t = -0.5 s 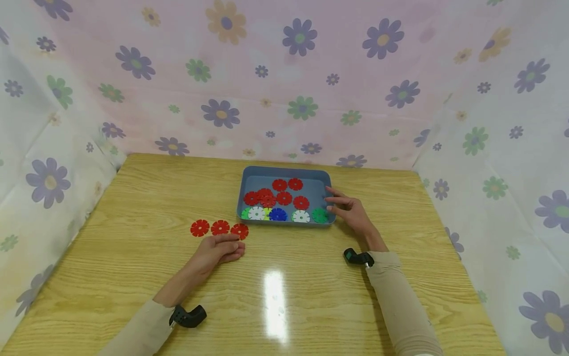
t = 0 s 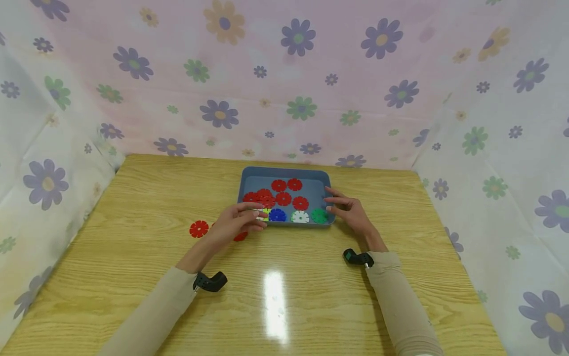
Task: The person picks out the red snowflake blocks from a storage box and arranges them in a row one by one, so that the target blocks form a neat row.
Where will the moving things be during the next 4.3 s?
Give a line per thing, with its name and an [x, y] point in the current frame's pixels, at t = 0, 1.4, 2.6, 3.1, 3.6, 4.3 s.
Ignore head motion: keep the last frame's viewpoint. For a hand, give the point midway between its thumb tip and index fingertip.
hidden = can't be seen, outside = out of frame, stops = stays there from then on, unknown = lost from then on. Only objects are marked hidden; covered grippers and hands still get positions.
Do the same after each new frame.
red snowflake block: [268, 201] [271, 198] [268, 188] [268, 184] [271, 204] [263, 234]
left hand: [265, 211] [276, 198] [276, 189] [273, 190] [274, 205] [263, 233]

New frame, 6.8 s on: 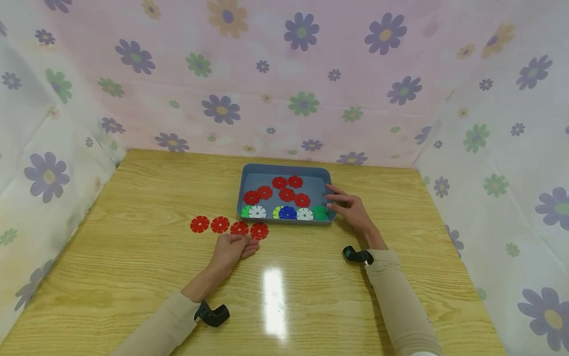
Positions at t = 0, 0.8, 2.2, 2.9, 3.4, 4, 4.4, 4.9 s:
left hand: [257, 239] [270, 222] [294, 193] [296, 199] [295, 200] [292, 190] [292, 188] [290, 185]

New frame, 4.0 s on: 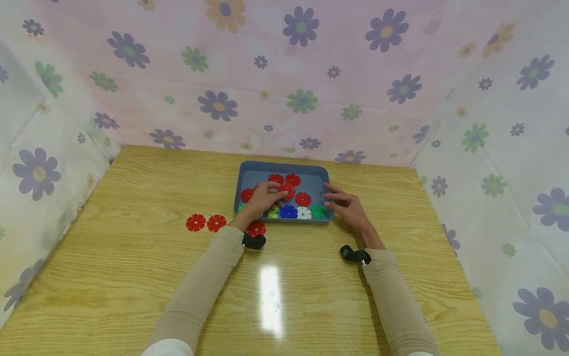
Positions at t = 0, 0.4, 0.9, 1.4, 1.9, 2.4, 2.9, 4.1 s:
red snowflake block: [287, 192] [286, 190] [283, 187] [286, 214] [278, 237] [276, 236] [275, 235] [275, 232]
left hand: [290, 188] [289, 186] [287, 184] [292, 217] [286, 242] [282, 240] stops

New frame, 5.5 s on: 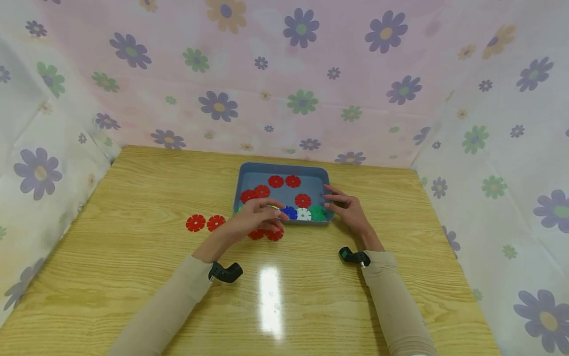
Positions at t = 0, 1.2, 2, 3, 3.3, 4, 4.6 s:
left hand: [287, 212] [244, 197] stops
right hand: [331, 202] [333, 199] [336, 190] [310, 190] [308, 194] [306, 198] [304, 198]

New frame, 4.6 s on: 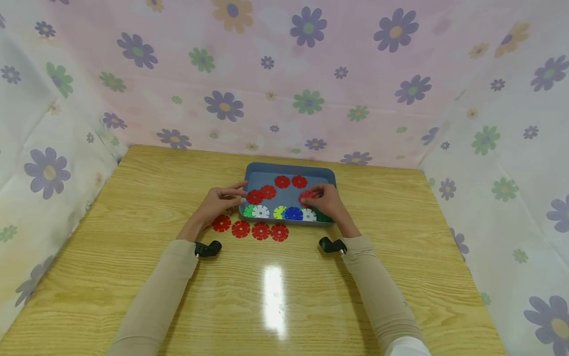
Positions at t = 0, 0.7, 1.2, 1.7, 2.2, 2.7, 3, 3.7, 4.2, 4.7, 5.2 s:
red snowflake block: [307, 198] [305, 196] [304, 196] [306, 193] [304, 243] [303, 239] [302, 236] stops
right hand: [309, 198] [308, 193] [307, 192] [313, 189] [310, 240] [312, 237] [314, 237] [309, 238] [310, 239] [312, 237] [325, 211]

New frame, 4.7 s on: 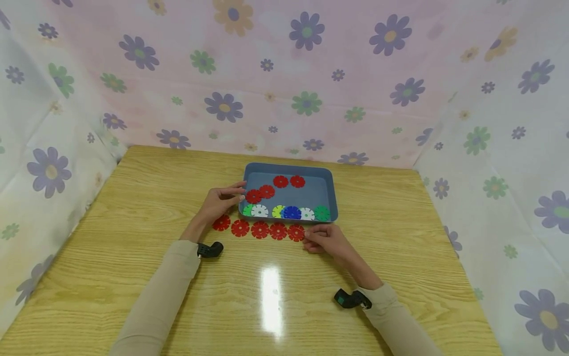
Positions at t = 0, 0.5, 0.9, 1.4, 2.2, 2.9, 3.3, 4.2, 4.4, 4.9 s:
right hand: [311, 235] [323, 209] [317, 190] [309, 173] [306, 179] [304, 180] [303, 181] [307, 181] [307, 181] [311, 177]

